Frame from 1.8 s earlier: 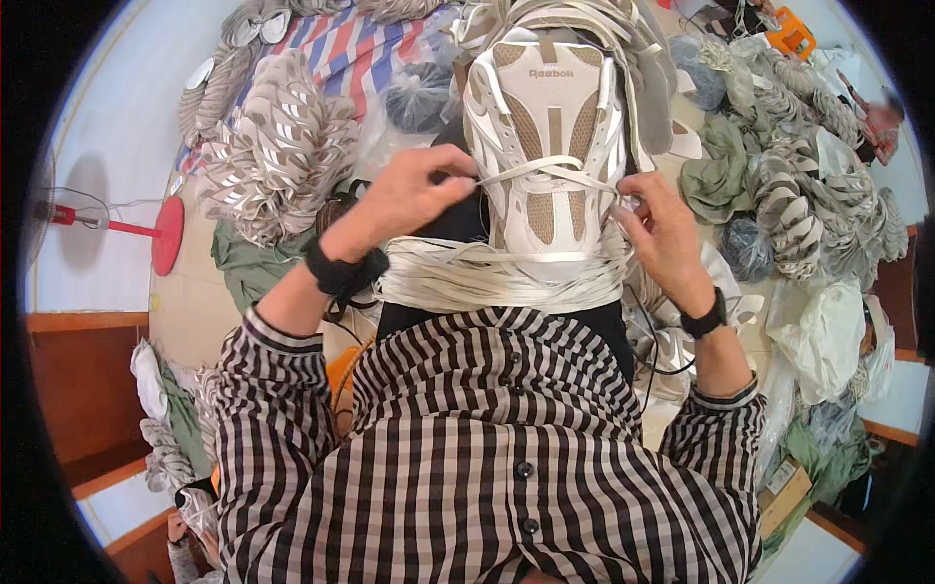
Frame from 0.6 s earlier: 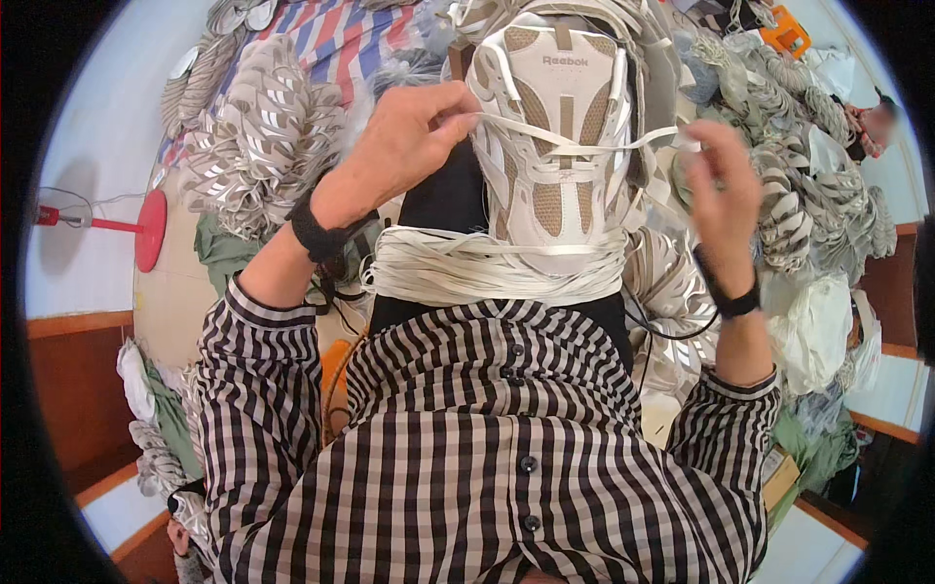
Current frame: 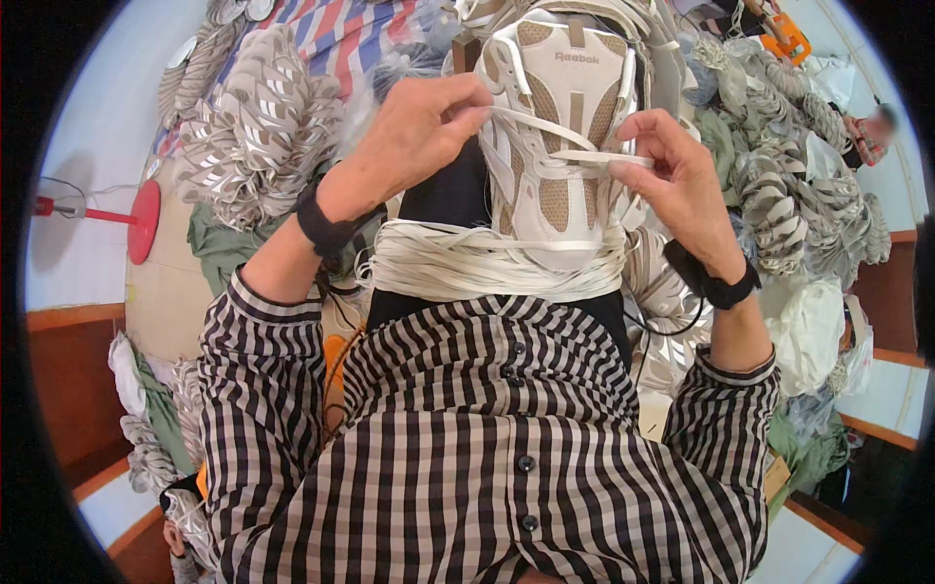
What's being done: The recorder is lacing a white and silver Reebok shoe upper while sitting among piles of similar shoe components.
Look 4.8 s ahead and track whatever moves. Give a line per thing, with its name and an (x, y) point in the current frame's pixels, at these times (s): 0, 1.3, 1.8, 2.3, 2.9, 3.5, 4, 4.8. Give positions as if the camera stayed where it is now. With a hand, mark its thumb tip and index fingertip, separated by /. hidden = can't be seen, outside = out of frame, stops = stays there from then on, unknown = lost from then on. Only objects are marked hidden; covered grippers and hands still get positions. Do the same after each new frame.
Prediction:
left hand: (483, 114)/(478, 109) (478, 119)/(471, 123) (481, 120)/(465, 132) (465, 125)/(450, 138) (430, 157)/(429, 142) (286, 134)/(288, 123) (149, 214)/(151, 221) (148, 276)/(151, 275)
right hand: (618, 168)/(625, 144) (637, 157)/(642, 136) (663, 157)/(661, 144) (710, 156)/(710, 152) (713, 182)/(709, 196) (793, 232)/(795, 228) (846, 358)/(851, 351) (858, 365)/(866, 358)

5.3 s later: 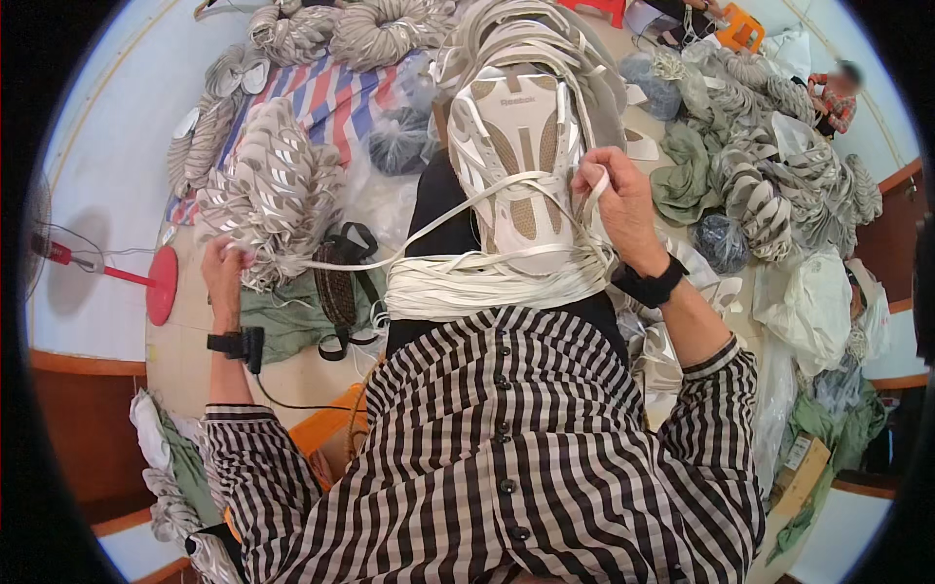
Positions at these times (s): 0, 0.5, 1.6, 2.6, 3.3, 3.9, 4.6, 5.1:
white flat shoelace: (523, 178) (520, 179) (522, 173) (523, 179) (526, 179) (526, 198) (524, 192) (534, 189)
left hand: (232, 248)/(235, 240) (407, 180)/(419, 171) (487, 185)/(491, 183) (492, 182)/(496, 167) (446, 155)/(471, 130) (494, 198)/(496, 184) (496, 192)/(504, 180) (514, 179)/(498, 177)
right hand: (590, 169)/(587, 168) (576, 172)/(581, 172) (572, 164)/(577, 164) (574, 167)/(579, 167) (616, 154)/(609, 142) (569, 183)/(566, 180) (560, 173)/(566, 171) (558, 171)/(561, 166)

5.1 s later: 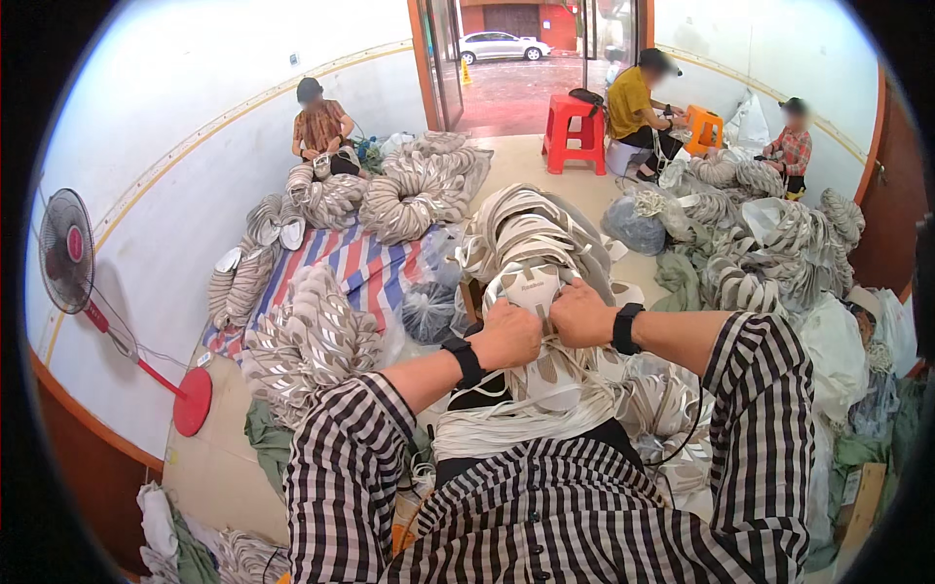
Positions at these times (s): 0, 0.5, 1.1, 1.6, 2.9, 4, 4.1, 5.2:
white flat shoelace: (546, 347) (543, 346) (535, 349) (550, 367) (551, 333) (547, 335) (548, 335) (536, 331)
left hand: (531, 341)/(518, 342) (525, 337)/(519, 335) (603, 445)/(614, 432) (629, 553)/(658, 542) (523, 340)/(522, 327) (510, 338)/(509, 337) (509, 339)/(508, 338) (382, 324)/(377, 324)
right hand: (564, 330)/(566, 325) (549, 309)/(553, 305) (508, 294)/(516, 294) (306, 348)/(326, 340) (634, 300)/(636, 320) (627, 285)/(617, 286) (626, 281)/(616, 283) (588, 310)/(573, 315)

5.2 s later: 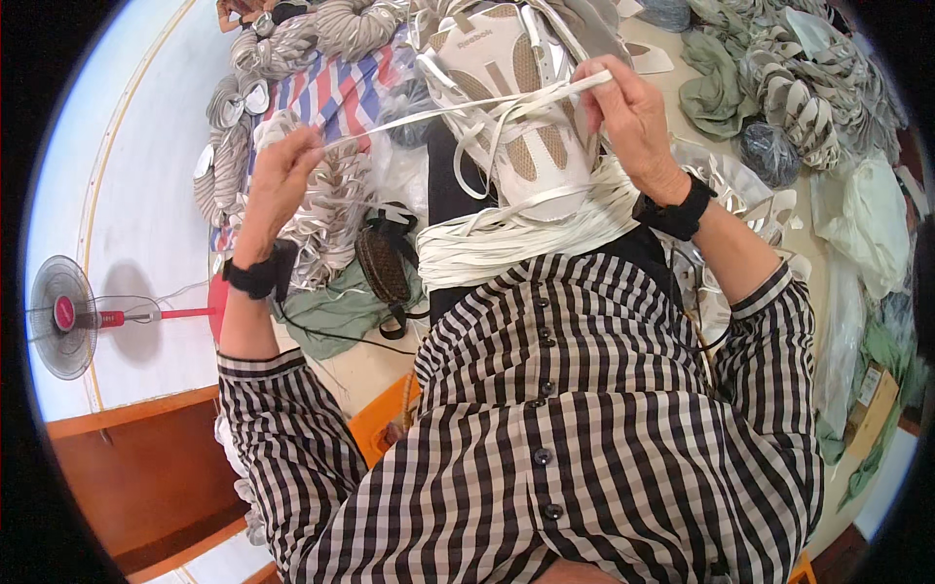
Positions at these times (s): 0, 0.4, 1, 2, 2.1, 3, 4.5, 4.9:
white flat shoelace: (514, 105) (510, 104) (512, 110) (517, 103) (517, 103) (526, 101) (528, 100) (542, 112)
left hand: (316, 152)/(311, 155) (220, 219)/(220, 227) (479, 146)/(468, 133) (484, 115)/(477, 117) (483, 116)/(477, 118) (493, 129)/(484, 121) (489, 117)/(492, 98) (495, 123)/(498, 102)
right hand: (591, 69)/(570, 78) (558, 103)/(559, 98) (548, 103)/(549, 87) (538, 77)/(539, 78) (539, 77)/(539, 78) (554, 61)/(549, 60) unknown

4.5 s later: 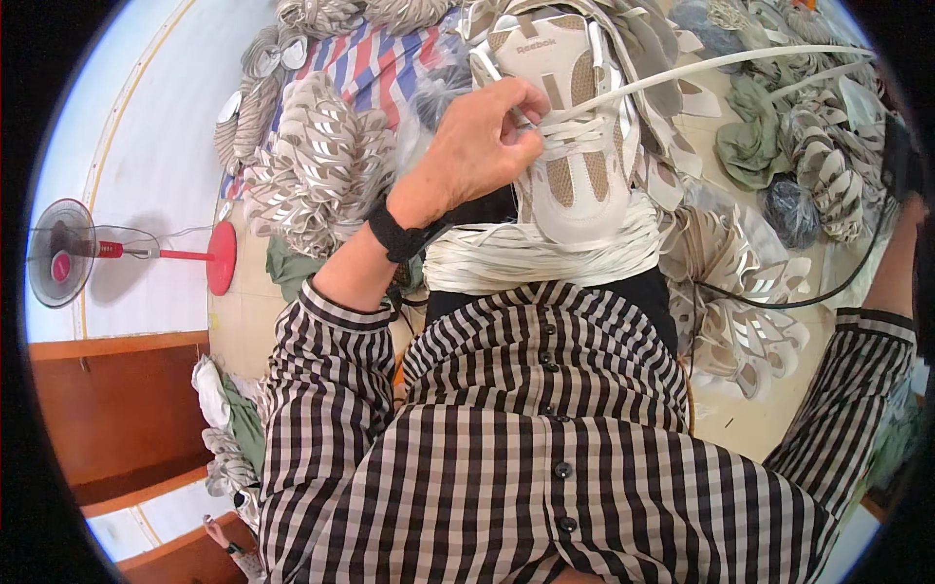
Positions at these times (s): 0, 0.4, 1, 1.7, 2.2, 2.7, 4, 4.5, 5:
white flat shoelace: (573, 123) (581, 133) (560, 126) (555, 133) (557, 130) (569, 127) (553, 129) (558, 124) (563, 124)
left hand: (529, 132)/(537, 112) (534, 139)/(541, 118) (513, 151)/(516, 145) (535, 154)/(543, 124) (528, 139)/(526, 116) (531, 126)/(529, 114) (469, 140)/(468, 125) (440, 154)/(461, 129) (395, 152)/(399, 144)

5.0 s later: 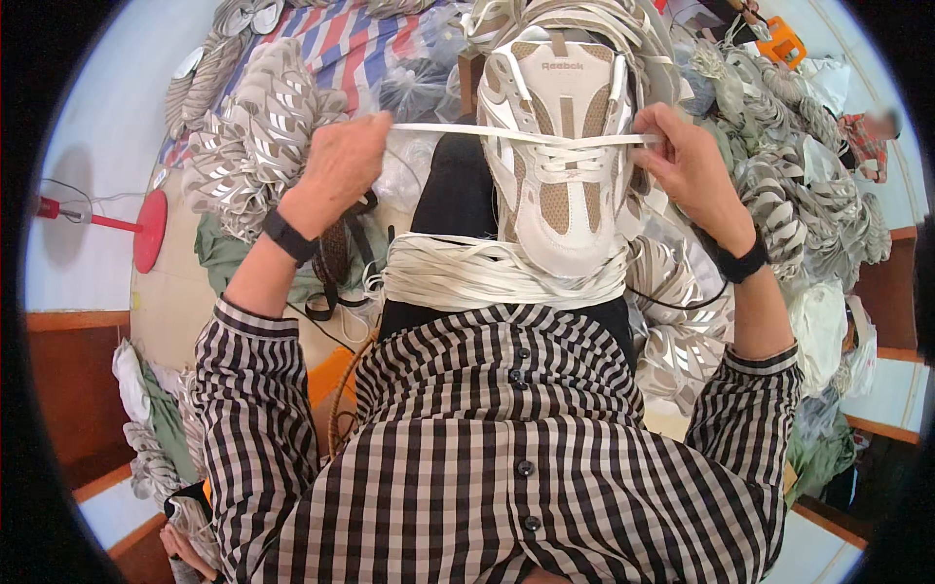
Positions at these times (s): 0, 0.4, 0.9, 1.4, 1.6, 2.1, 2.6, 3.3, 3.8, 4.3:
left hand: (375, 137)/(382, 129) (229, 188)/(229, 187) (154, 256)/(156, 258) (141, 276)/(145, 273) (150, 250)/(149, 245) (466, 118)/(476, 107) (500, 128)/(503, 124) (506, 151)/(513, 140) (503, 144)/(509, 134) (514, 140)/(528, 121)
right hand: (642, 152)/(645, 136) (778, 163)/(775, 151) (845, 276)/(849, 264) (858, 322)/(861, 312) (831, 256)/(832, 240) (643, 145)/(640, 141) (623, 144)/(625, 133) (625, 139)/(615, 120) (617, 135)/(620, 123) (617, 134)/(619, 120)

